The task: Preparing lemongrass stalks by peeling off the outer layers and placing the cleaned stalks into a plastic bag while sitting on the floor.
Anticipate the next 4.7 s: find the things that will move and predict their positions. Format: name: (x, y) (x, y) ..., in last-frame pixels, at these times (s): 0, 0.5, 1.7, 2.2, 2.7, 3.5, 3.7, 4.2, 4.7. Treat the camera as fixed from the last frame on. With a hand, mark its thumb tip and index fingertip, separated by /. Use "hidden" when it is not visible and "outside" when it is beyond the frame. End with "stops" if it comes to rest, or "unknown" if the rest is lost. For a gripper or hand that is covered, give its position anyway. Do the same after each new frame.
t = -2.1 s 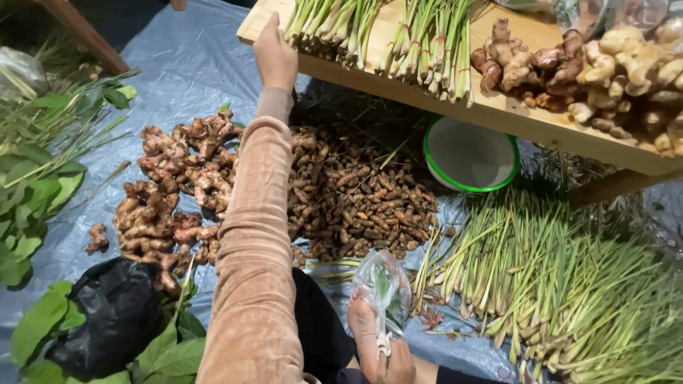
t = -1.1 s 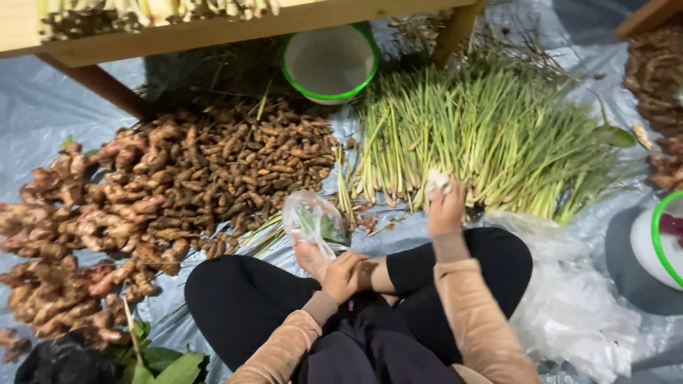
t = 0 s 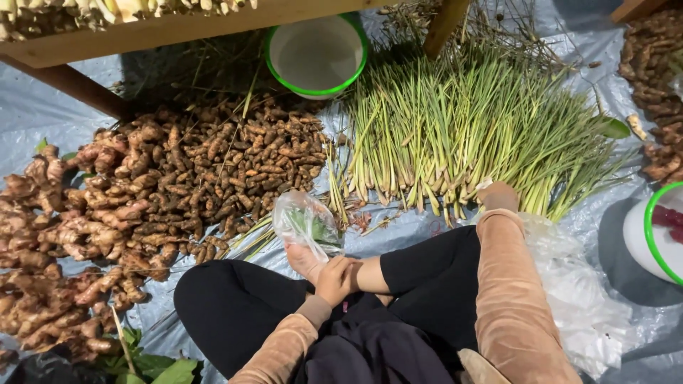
white wiping cloth: (485, 186) (507, 160) (370, 218) (373, 223) (371, 219) (366, 214) (365, 218) (388, 209) (412, 197)
lemongrass stalk: hidden hidden (386, 150) (385, 168) (377, 166) (367, 169) (356, 177) (391, 194) (401, 209)
left hand: (352, 265)/(358, 264) (351, 266)/(357, 265) (358, 228)/(365, 221) (368, 233)/(370, 228) (371, 235)/(368, 228) (361, 236)/(361, 233) (366, 245)/(362, 232) (375, 271)/(371, 262) (358, 290)/(356, 280)
right hand: (485, 191)/(493, 198) (498, 156)/(506, 161) (382, 203)/(385, 196) (389, 202)/(362, 199) (385, 199)/(364, 204) (361, 224)/(362, 206) (361, 221)/(359, 216) (386, 201)/(382, 201) (413, 187)/(407, 186)

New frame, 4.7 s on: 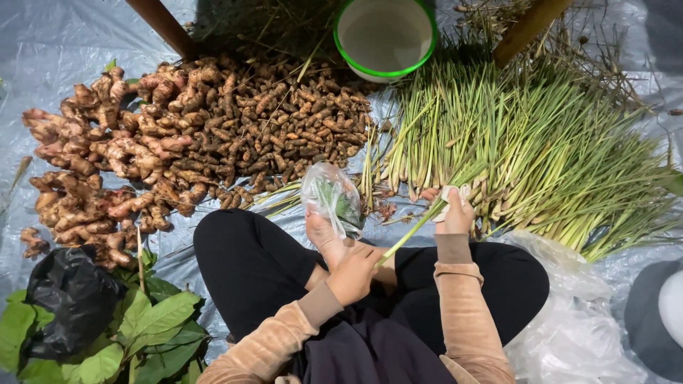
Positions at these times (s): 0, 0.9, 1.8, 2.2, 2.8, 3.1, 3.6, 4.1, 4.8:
white wiping cloth: (451, 197) (429, 197) (395, 202) (393, 203) (395, 210) (416, 202) (408, 201) (436, 195) (464, 191)
lemongrass stalk: (440, 205) (436, 159) (429, 166) (424, 167) (423, 182) (430, 189) (423, 185) (437, 203) (431, 221)
left hand: (378, 270)/(379, 260) (371, 237)/(383, 228) (377, 232)/(386, 225) (375, 233)/(383, 224) (379, 242)/(391, 243) (383, 246)/(394, 246) (379, 245)/(394, 244) (379, 251)/(393, 255) (356, 269)/(368, 274)
right hand: (456, 188)/(449, 185) (456, 184)/(436, 172) (414, 206)/(403, 178) (407, 204)/(403, 186) (407, 201)/(399, 202) (432, 191)/(422, 188) (414, 198)/(416, 188) (452, 191)/(448, 187) (483, 187)/(476, 183)

